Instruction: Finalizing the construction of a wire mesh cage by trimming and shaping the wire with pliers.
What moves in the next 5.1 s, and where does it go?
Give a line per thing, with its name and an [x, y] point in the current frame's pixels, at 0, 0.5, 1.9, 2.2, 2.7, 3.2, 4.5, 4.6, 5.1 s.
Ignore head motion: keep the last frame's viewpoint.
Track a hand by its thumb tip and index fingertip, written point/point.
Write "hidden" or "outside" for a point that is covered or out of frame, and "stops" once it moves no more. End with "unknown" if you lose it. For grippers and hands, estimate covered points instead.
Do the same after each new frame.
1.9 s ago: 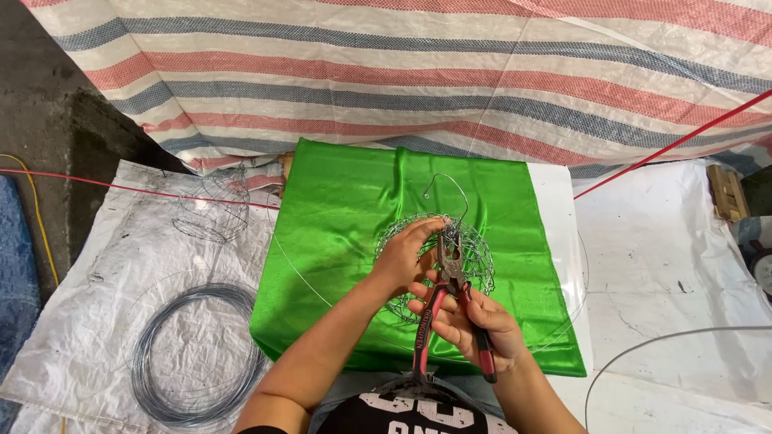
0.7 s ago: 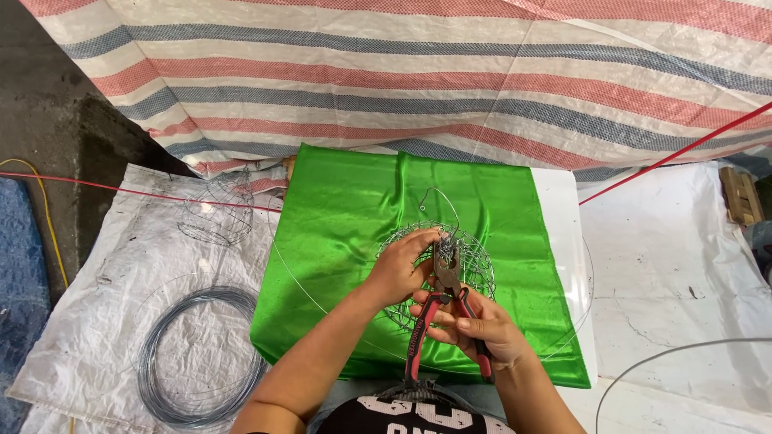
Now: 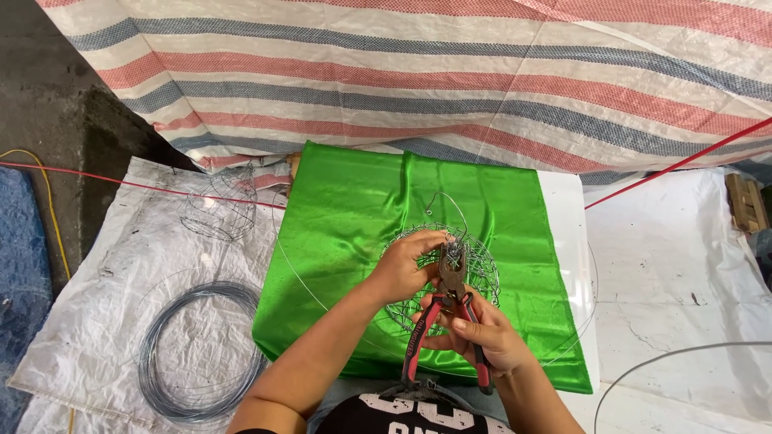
right hand: [456, 325]/[437, 285] [454, 325]/[437, 283] [447, 311]/[433, 280] [443, 318]/[430, 279] [445, 321]/[425, 286] [449, 320]/[426, 284] [435, 326]/[425, 297] [432, 324]/[426, 300] [431, 316]/[430, 306]

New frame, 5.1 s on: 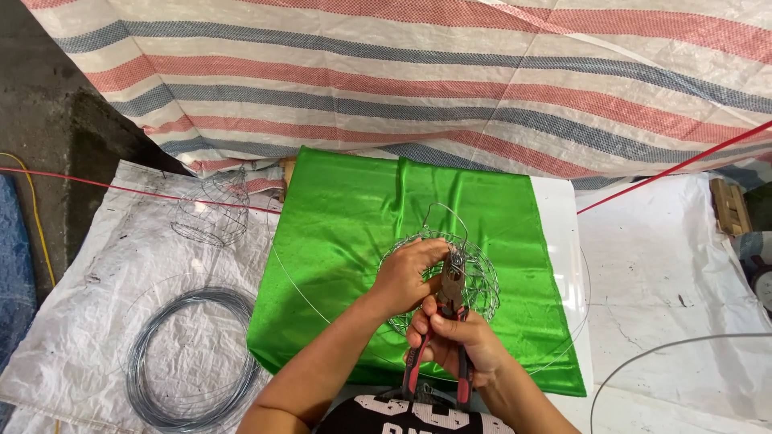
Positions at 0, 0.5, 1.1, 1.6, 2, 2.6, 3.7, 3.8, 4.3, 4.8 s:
red and black pliers: [448, 313] [529, 305] [485, 234] [540, 240] [569, 260] [635, 365] [537, 224] [540, 218] [558, 204] [513, 288]
wire mesh cage with hook: [440, 286] [438, 259] [385, 255] [380, 247] [379, 250] [390, 248] [402, 264] [398, 265] [410, 254] [423, 249]
green satin cloth: [414, 270] [414, 270] [414, 270] [445, 278] [438, 273] [449, 271] [429, 275] [433, 275] [430, 275] [440, 282]
left hand: [445, 280]/[449, 250] [425, 240]/[427, 219] [396, 225]/[391, 207] [362, 226]/[362, 210] [359, 224]/[361, 207] [366, 220]/[368, 201] [388, 241]/[389, 226] [386, 240]/[388, 225] [413, 223]/[410, 207] [450, 243]/[436, 196]
right hand: [432, 321]/[431, 311] [528, 314]/[502, 273] [483, 246]/[486, 236] [533, 246]/[545, 235] [566, 266]/[573, 260] [607, 354]/[618, 372] [531, 233]/[536, 235] [538, 229]/[544, 226] [545, 217]/[550, 215] [510, 280]/[499, 265]

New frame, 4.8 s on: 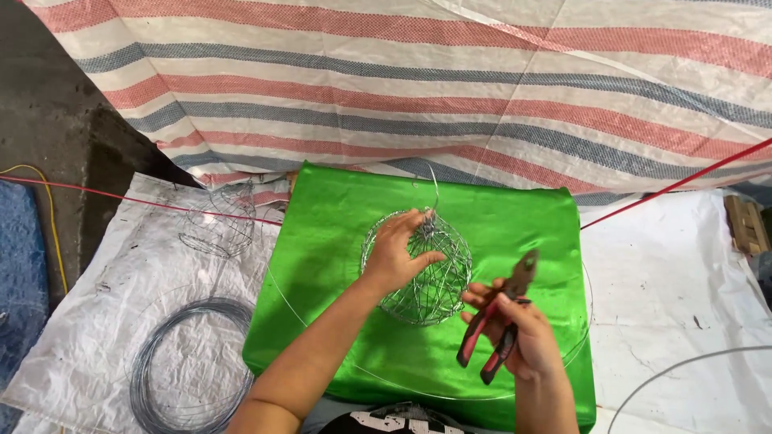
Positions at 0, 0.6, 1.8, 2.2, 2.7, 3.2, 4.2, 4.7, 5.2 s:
red and black pliers: [507, 306] [476, 358] [458, 323] [483, 313] [495, 333] [572, 326] [457, 340] [457, 347] [446, 323]
wire mesh cage with hook: [417, 265] [433, 256] [429, 276] [422, 275] [424, 271] [424, 325] [422, 290] [419, 306] [415, 299]
left hand: [444, 259]/[430, 213] [423, 243]/[435, 211] [446, 276]/[441, 218] [430, 254]/[429, 215] [395, 244]/[413, 224] [394, 267]/[411, 241] [429, 276]/[440, 256] [429, 286]/[438, 266] [435, 255]/[448, 240]
right hand: [504, 298]/[493, 283] [472, 380]/[444, 351] [451, 334]/[439, 312] [476, 323]/[463, 299] [488, 352]/[466, 321] [557, 342]/[546, 306] [470, 360]/[434, 349] [478, 360]/[436, 359] [445, 325]/[428, 319]

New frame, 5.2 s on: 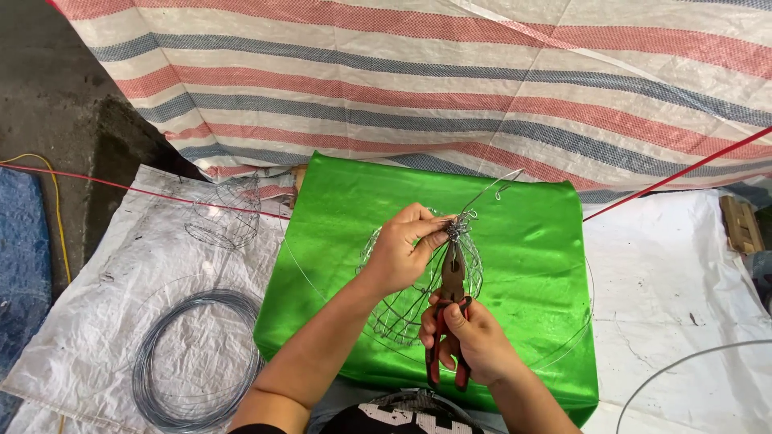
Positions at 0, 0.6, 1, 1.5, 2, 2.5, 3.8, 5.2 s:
red and black pliers: [451, 304] [471, 302] [499, 294] [522, 273] [504, 275] [502, 292] [473, 284] [467, 288]
wire mesh cage with hook: [422, 280] [454, 258] [471, 253] [445, 229] [430, 201] [408, 173] [380, 187] [399, 175]
left hand: [443, 236]/[456, 221] [430, 236]/[454, 200] [438, 189]/[454, 190] [438, 254]/[424, 194] [450, 254]/[430, 226] [424, 228]/[411, 208] [411, 234]/[379, 201] [416, 237]/[423, 225]
right hand: [450, 305]/[433, 300] [462, 306]/[452, 302] [492, 302]/[479, 296] [526, 261]/[506, 266] [529, 251]/[497, 252] [505, 292]/[479, 277] [467, 296]/[476, 276] [497, 202]/[490, 214]

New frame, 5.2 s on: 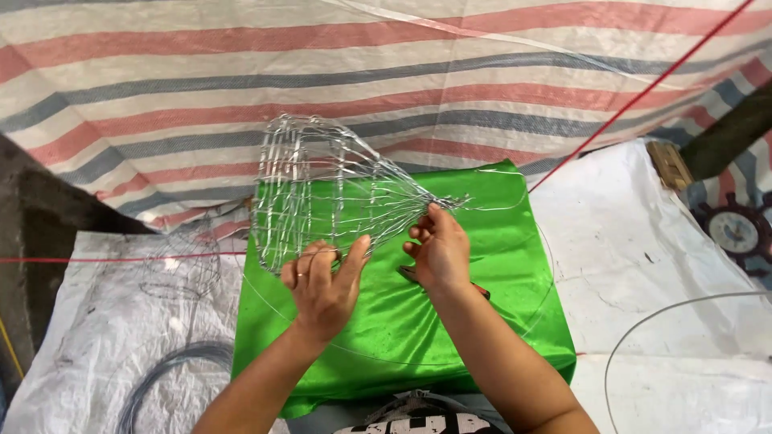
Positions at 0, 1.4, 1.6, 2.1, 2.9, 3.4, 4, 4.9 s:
wire mesh cage with hook: [335, 197] [333, 225] [343, 232] [349, 234] [373, 257] [376, 267] [371, 281] [372, 284]
left hand: [362, 253]/[366, 241] [370, 266]/[343, 237] [375, 267]/[340, 237] [382, 274]/[346, 247] [378, 273]/[349, 239] [364, 276]/[338, 242] [369, 246]/[371, 234] [378, 243]/[368, 232]
right hand: [435, 203]/[431, 215] [428, 213]/[422, 210] [424, 215]/[425, 205] [428, 217]/[448, 198] [441, 211]/[436, 206] [421, 214]/[420, 210] [438, 236]/[439, 215] [446, 287]/[455, 275]

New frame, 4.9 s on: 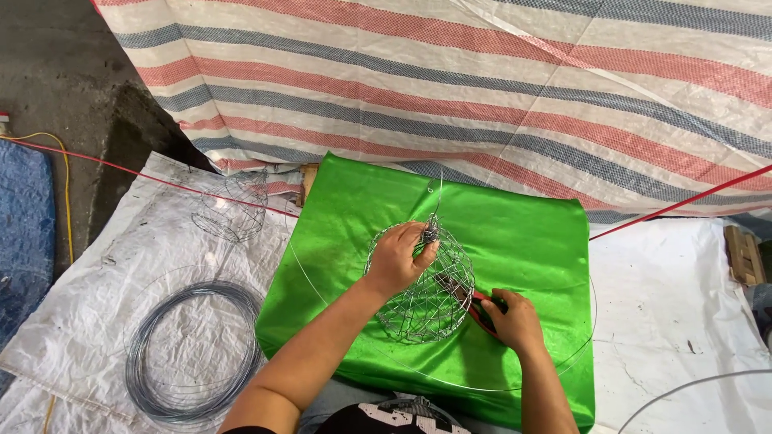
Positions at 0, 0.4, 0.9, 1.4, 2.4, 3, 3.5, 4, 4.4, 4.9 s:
red and black pliers: [474, 301] [474, 302] [473, 300] [486, 301] [449, 322] [454, 303] [457, 304] [466, 311] [467, 311] [437, 310]
left hand: [438, 243]/[429, 230] [435, 247]/[426, 229] [439, 244]/[431, 230] [434, 257]/[421, 217] [436, 255]/[438, 237] [439, 249]/[440, 229] [439, 248]/[437, 229] [441, 255]/[442, 238] stops
right hand: [483, 304]/[495, 295] [483, 308]/[495, 296] [472, 321]/[490, 294] [486, 320]/[501, 306] [455, 336]/[438, 306] [462, 312]/[442, 285] [469, 311]/[443, 287] [483, 314]/[448, 292] [478, 316]/[448, 292] [431, 316]/[424, 297]

